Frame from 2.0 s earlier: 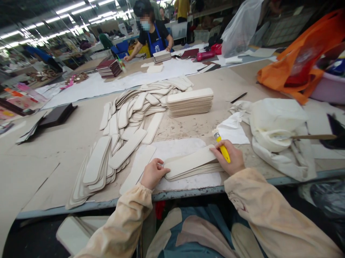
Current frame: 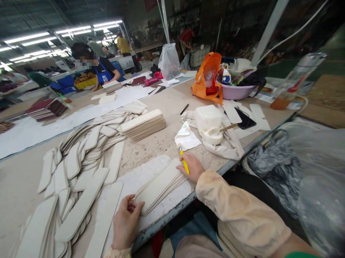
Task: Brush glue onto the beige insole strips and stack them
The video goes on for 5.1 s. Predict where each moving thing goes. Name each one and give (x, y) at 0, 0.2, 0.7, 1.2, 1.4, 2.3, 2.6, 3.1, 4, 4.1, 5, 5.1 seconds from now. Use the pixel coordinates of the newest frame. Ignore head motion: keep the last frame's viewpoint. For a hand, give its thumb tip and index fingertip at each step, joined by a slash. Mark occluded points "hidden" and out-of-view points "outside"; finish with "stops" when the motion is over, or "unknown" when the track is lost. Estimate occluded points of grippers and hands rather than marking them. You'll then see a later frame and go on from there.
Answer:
yellow-handled glue brush: (183, 161) (184, 161) (197, 147) (200, 145) (200, 145) (199, 147) (198, 147) (198, 148) (163, 102) (160, 103) (187, 144) (191, 151)
cream insole strip: (159, 183) (158, 185) (175, 185) (180, 185) (182, 184) (184, 184) (183, 185) (183, 188) (140, 119) (140, 119) (143, 119) (143, 119)
beige backing strip: (160, 186) (159, 188) (178, 187) (185, 188) (187, 187) (188, 187) (187, 188) (186, 191) (138, 120) (138, 119) hidden hidden
left hand: (143, 200)/(135, 197) (143, 202)/(137, 201) (166, 217)/(161, 218) (176, 217)/(170, 218) (181, 219)/(175, 215) (182, 219)/(181, 210) (183, 219)/(182, 212) (177, 214)/(179, 214) (120, 122)/(115, 121) (120, 121)/(116, 120) (129, 183)/(130, 180) (134, 201)/(136, 196)
right hand: (178, 166)/(180, 162) (179, 165)/(180, 162) (186, 150)/(192, 146) (190, 149)/(196, 145) (189, 149)/(195, 145) (189, 151)/(194, 146) (189, 151)/(194, 147) (187, 152)/(193, 148) (156, 107)/(160, 103) (155, 106)/(158, 103) unknown

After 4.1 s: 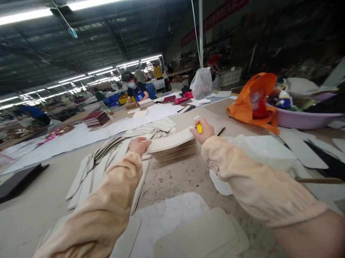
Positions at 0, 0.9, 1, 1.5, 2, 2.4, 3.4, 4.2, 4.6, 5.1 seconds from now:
yellow-handled glue brush: (198, 126) (249, 202) (262, 222) outside (190, 245) (243, 226) outside (231, 249) (204, 236) (235, 257)
left hand: (152, 141)/(147, 139) (151, 232)/(153, 227) outside/(156, 256) outside outside outside outside outside outside outside

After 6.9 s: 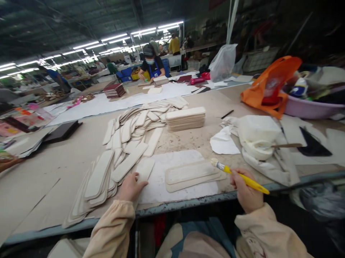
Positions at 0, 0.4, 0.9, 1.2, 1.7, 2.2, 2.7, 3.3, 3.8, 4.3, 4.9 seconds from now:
yellow-handled glue brush: (239, 176) (240, 174) (232, 176) (221, 181) (223, 159) (221, 163) (219, 162) (220, 164) (214, 166) (209, 168) (224, 163)
cream insole strip: (140, 179) (150, 186) (184, 210) (188, 205) (191, 167) (191, 169) (189, 170) (189, 170) (188, 171) (187, 171) (192, 170)
left hand: (145, 180)/(139, 175) (155, 185)/(151, 186) (187, 211)/(183, 211) (190, 208)/(185, 212) (171, 173)/(167, 170) stops
right hand: (234, 172)/(232, 172) (234, 176)/(232, 172) (222, 180)/(229, 180) (210, 182)/(220, 183) (213, 160)/(220, 160) (211, 162)/(217, 162) (212, 163)/(214, 163) (214, 165)/(215, 164) (208, 167)/(207, 166) (202, 178)/(204, 171) (214, 167)/(218, 164)

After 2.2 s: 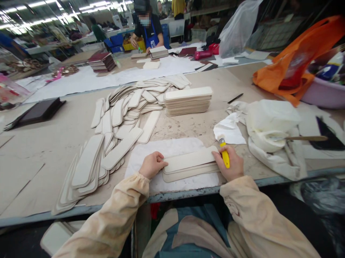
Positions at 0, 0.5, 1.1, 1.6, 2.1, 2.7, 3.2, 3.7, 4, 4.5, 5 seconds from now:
yellow-handled glue brush: (225, 154) (222, 153) (223, 155) (217, 157) (211, 159) (229, 154) (250, 138) (261, 131) (262, 131) (262, 131) (257, 130)
cream insole strip: (191, 159) (189, 160) (189, 160) (188, 161) (187, 161) (193, 160) (201, 157) (218, 158) (220, 159) (223, 161) (224, 164)
beige backing strip: (192, 166) (192, 166) (192, 166) (192, 166) (192, 166) (195, 163) (207, 161) (227, 160) (229, 161) (232, 163) (234, 166)
left hand: (167, 164)/(163, 160) (167, 162)/(164, 160) (168, 162)/(164, 161) (168, 163)/(164, 162) (169, 162)/(165, 162) (167, 164)/(164, 162) (173, 170)/(168, 169) (192, 173)/(186, 175) (202, 174)/(201, 169) (206, 176)/(206, 177) (210, 181)/(206, 181)
right hand: (214, 153)/(220, 153) (215, 154)/(217, 153) (217, 155)/(218, 154) (210, 158)/(209, 156) (202, 169)/(205, 161) (217, 158)/(222, 155) (234, 138)/(242, 138) (246, 132)/(253, 132) (246, 132)/(254, 131) (245, 131)/(252, 130) (242, 132)/(249, 130)

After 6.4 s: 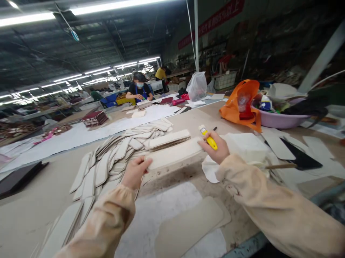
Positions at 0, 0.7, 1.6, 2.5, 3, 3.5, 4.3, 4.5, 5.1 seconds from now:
yellow-handled glue brush: (209, 139) (192, 128) (330, 191) (293, 174) (296, 173) (268, 211) (179, 234) (196, 224) (232, 209)
cream insole strip: (175, 154) (169, 138) stops
beige backing strip: (175, 156) (169, 139) hidden hidden hidden hidden hidden hidden hidden
left hand: (155, 159)/(152, 163) (153, 139)/(149, 139) outside/(170, 235) outside/(162, 250) outside/(163, 251) outside/(163, 254) outside/(162, 256) stops
right hand: (199, 143)/(205, 141) (186, 129)/(189, 126) (316, 180)/(310, 183) (286, 166)/(284, 173) (286, 162)/(285, 169) (258, 207)/(250, 206) (175, 231)/(177, 234) (192, 221)/(193, 224) (224, 204)/(227, 207)

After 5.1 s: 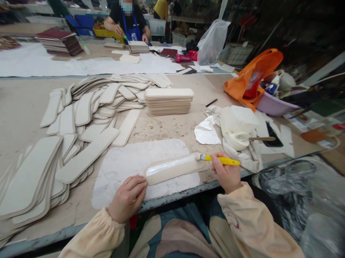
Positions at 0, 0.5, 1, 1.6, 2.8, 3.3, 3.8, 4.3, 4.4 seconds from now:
yellow-handled glue brush: (217, 159) (168, 175) (193, 171) (222, 165) hidden (244, 156) (246, 156) (222, 167) (219, 163)
cream insole strip: (88, 155) (88, 155) (88, 155) (88, 155) (98, 146) (99, 148) (134, 164) (188, 189) (184, 179)
left hand: (145, 187)/(151, 184) (145, 187)/(149, 185) (145, 187)/(150, 185) (146, 186)/(150, 185) (98, 158)/(96, 152) (86, 160)/(84, 156) unknown
right hand: (213, 155)/(212, 158) (165, 172)/(165, 176) (190, 168)/(190, 172) (218, 161)/(217, 165) unknown

